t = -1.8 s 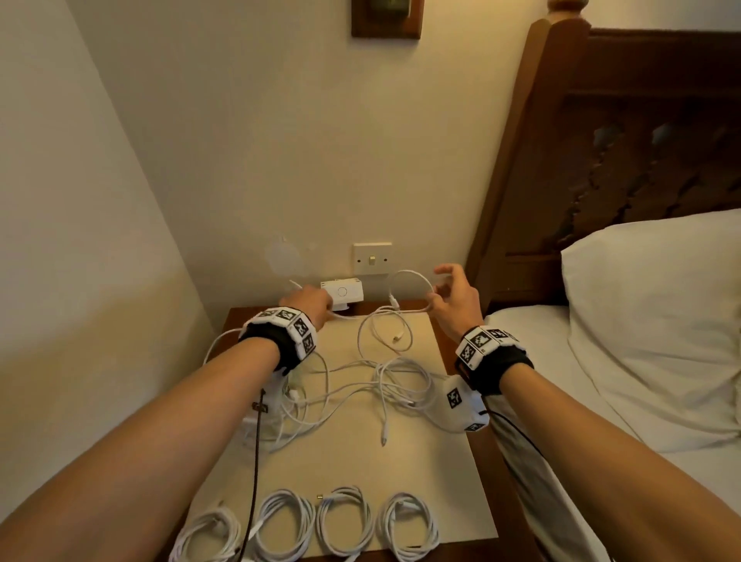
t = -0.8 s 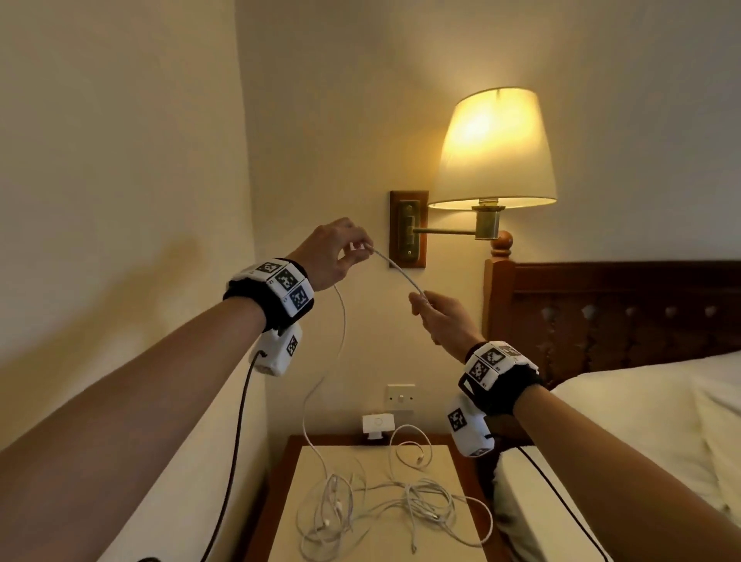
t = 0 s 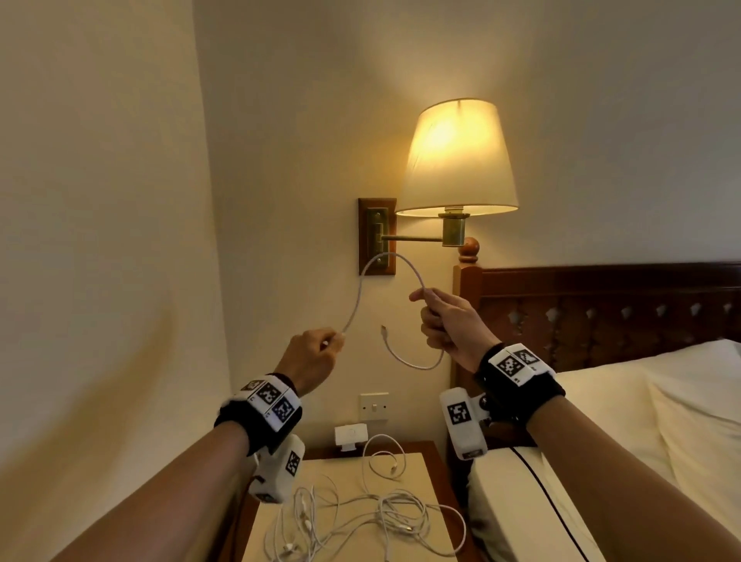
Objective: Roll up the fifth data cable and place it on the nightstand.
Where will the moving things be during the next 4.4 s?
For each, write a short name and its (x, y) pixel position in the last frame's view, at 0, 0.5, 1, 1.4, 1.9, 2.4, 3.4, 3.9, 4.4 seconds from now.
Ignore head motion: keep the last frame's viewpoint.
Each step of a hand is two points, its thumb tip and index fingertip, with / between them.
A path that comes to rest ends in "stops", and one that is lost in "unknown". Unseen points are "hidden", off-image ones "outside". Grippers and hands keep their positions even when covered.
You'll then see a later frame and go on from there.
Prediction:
white data cable: (359, 295) (387, 322) (389, 311) (384, 292) (399, 304) (404, 322) (398, 308) (386, 340) (379, 317)
left hand: (341, 332)/(336, 355) (395, 343)/(365, 363) (380, 311)/(361, 335) (334, 283)/(341, 291) (371, 290)/(371, 299) (407, 313)/(406, 323) (349, 301)/(362, 308) (369, 309)/(376, 324) (340, 329)/(329, 348)
right hand: (428, 289)/(411, 298) (409, 280)/(400, 297) (418, 262)/(408, 279) (423, 293)/(404, 296) (419, 275)/(407, 296) (406, 283)/(393, 306) (430, 273)/(410, 287) (400, 295)/(392, 319) (435, 288)/(417, 294)

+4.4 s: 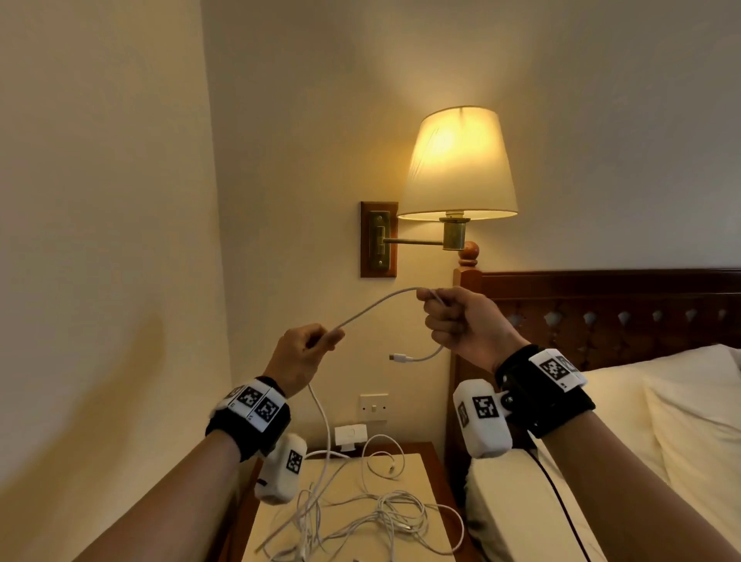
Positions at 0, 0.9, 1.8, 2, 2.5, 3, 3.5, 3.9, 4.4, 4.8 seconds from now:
white data cable: (382, 319) (404, 344) (388, 319) (386, 316) (429, 302) (414, 329) (395, 349) (383, 339) (436, 294) (425, 308)
left hand: (343, 330)/(333, 348) (402, 311)/(389, 313) (376, 283)/(377, 307) (370, 289)/(373, 310) (337, 364)/(337, 382) (401, 332)/(390, 344) (388, 311)/(395, 333) (376, 296)/(386, 318) (351, 351)/(351, 371) (416, 334)/(410, 346)
right hand: (437, 292)/(419, 297) (403, 302)/(393, 330) (410, 288)/(392, 293) (410, 281)/(399, 289) (448, 268)/(436, 276) (404, 305)/(393, 324) (407, 304)/(401, 326) (402, 299)/(395, 312) (458, 259)/(444, 268) (420, 281)/(408, 298)

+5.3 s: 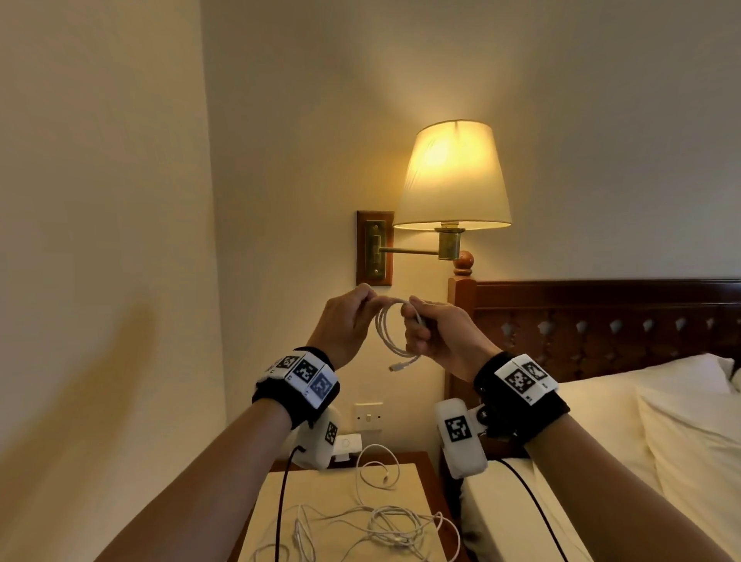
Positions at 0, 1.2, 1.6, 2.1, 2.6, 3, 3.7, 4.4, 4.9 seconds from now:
white data cable: (397, 330) (385, 314) (419, 298) (400, 334) (385, 360) (367, 378) (404, 348) (395, 355) (378, 383)
left hand: (385, 299)/(378, 310) (370, 276)/(385, 301) (336, 341)/(340, 355) (411, 353)/(400, 364) (381, 323)/(384, 334) (369, 320)/(383, 350) (320, 374)/(317, 395) (419, 380)/(390, 397) (380, 349)/(390, 347)
right hand: (415, 298)/(405, 316) (413, 276)/(407, 292) (449, 266)/(446, 278) (395, 304)/(384, 332) (388, 311)/(386, 342) (384, 326)/(378, 350) (426, 308)/(428, 329) (391, 327)/(386, 357) (383, 336)/(389, 366)

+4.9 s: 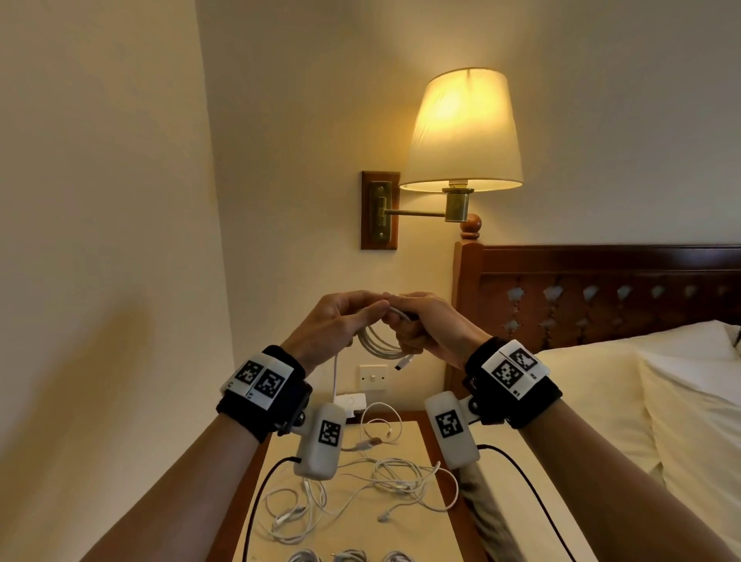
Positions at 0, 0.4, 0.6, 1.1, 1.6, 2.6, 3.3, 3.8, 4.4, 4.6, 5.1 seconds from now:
white data cable: (382, 338) (384, 336) (381, 327) (367, 330) (363, 326) (365, 323) (411, 290) (412, 292) (403, 343) (409, 348) (393, 339)
left hand: (384, 305)/(395, 304) (381, 288)/(379, 328) (371, 285)/(378, 321) (359, 298)/(366, 324) (349, 293)/(358, 322) (347, 285)/(356, 317) (340, 310)/(342, 334) (343, 358)/(347, 374) (394, 364)/(388, 354) (366, 365)/(376, 353) (350, 320)/(352, 315)
right hand: (388, 292)/(393, 321) (383, 290)/(387, 320) (383, 285)/(370, 313) (397, 309)/(393, 311) (376, 323)/(390, 326) (387, 311)/(372, 322) (435, 267)/(426, 278) (434, 269)/(417, 277) (390, 322)/(387, 339) (393, 325)/(392, 344) (394, 295)/(405, 317)

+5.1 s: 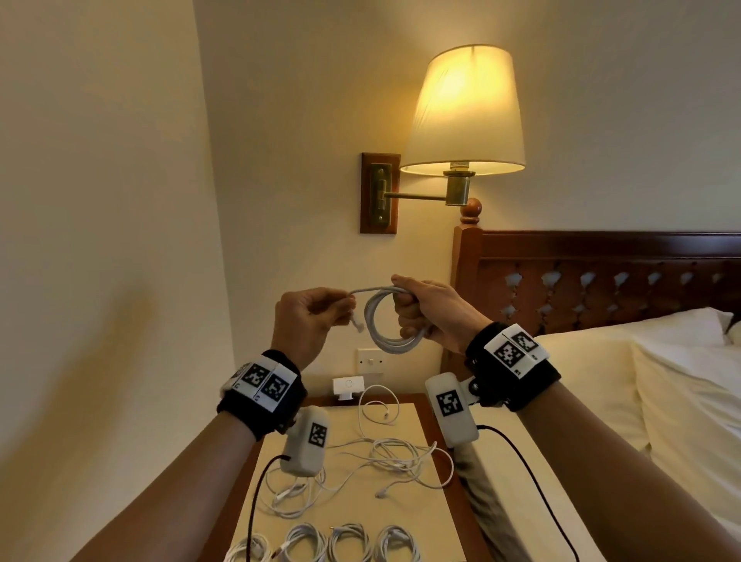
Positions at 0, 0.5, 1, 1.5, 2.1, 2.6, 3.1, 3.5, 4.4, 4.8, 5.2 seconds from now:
white data cable: (394, 320) (385, 313) (390, 303) (406, 312) (388, 302) (385, 305) (364, 305) (362, 319) (388, 328) (390, 345) (389, 347)
left hand: (351, 301)/(352, 296) (364, 294)/(381, 298) (378, 295)/(386, 290) (389, 300)/(380, 337) (369, 324)/(370, 316) (376, 326)/(370, 312) (343, 309)/(355, 302) (336, 306)/(351, 310) (349, 319)/(358, 326) (337, 331)/(348, 348) (361, 354)/(371, 363)
right hand: (395, 275)/(406, 297) (394, 272)/(397, 296) (388, 257)/(396, 285) (386, 268)/(399, 292) (402, 263)/(407, 286) (410, 268)/(404, 296) (385, 306)/(374, 310) (414, 339)/(398, 318) (403, 311)/(396, 326) (412, 320)/(396, 338) (416, 328)/(395, 342)

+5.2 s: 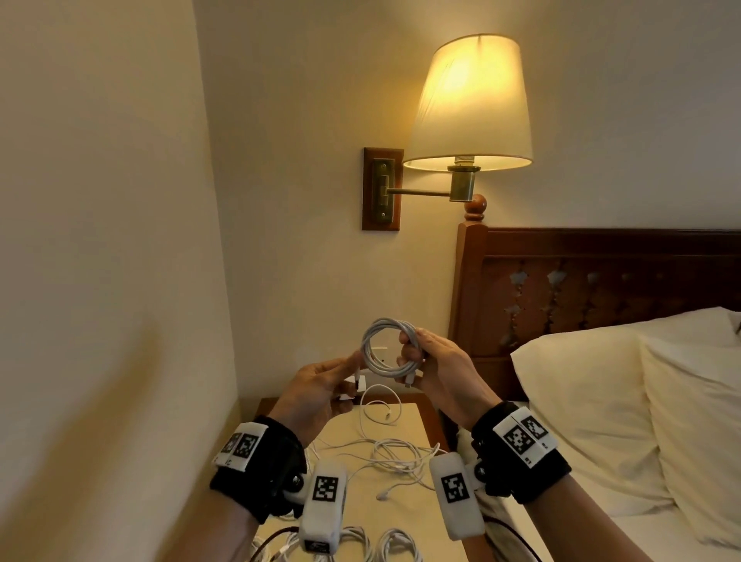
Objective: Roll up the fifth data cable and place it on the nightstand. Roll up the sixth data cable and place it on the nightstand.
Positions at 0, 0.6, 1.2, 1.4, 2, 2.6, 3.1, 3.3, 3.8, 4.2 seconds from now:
white data cable: (391, 348) (411, 390) (443, 449) (448, 492) (457, 544) stops
white data cable: (323, 457) (323, 457) (323, 457) (323, 457) (323, 457) (323, 457) (323, 457) (323, 457) (323, 458) (325, 390)
left hand: (362, 354)/(372, 363) (390, 385)/(404, 389) (432, 449)/(442, 464) (458, 512)/(458, 519) outside (466, 558)/(464, 544) (366, 472)/(371, 476) (328, 468)/(340, 451) (334, 434)/(331, 435) (348, 314)/(345, 315)
right hand: (419, 327)/(397, 342) (433, 367)/(409, 375) (485, 496)/(468, 495) outside outside outside outside outside outside (388, 395)/(389, 381)

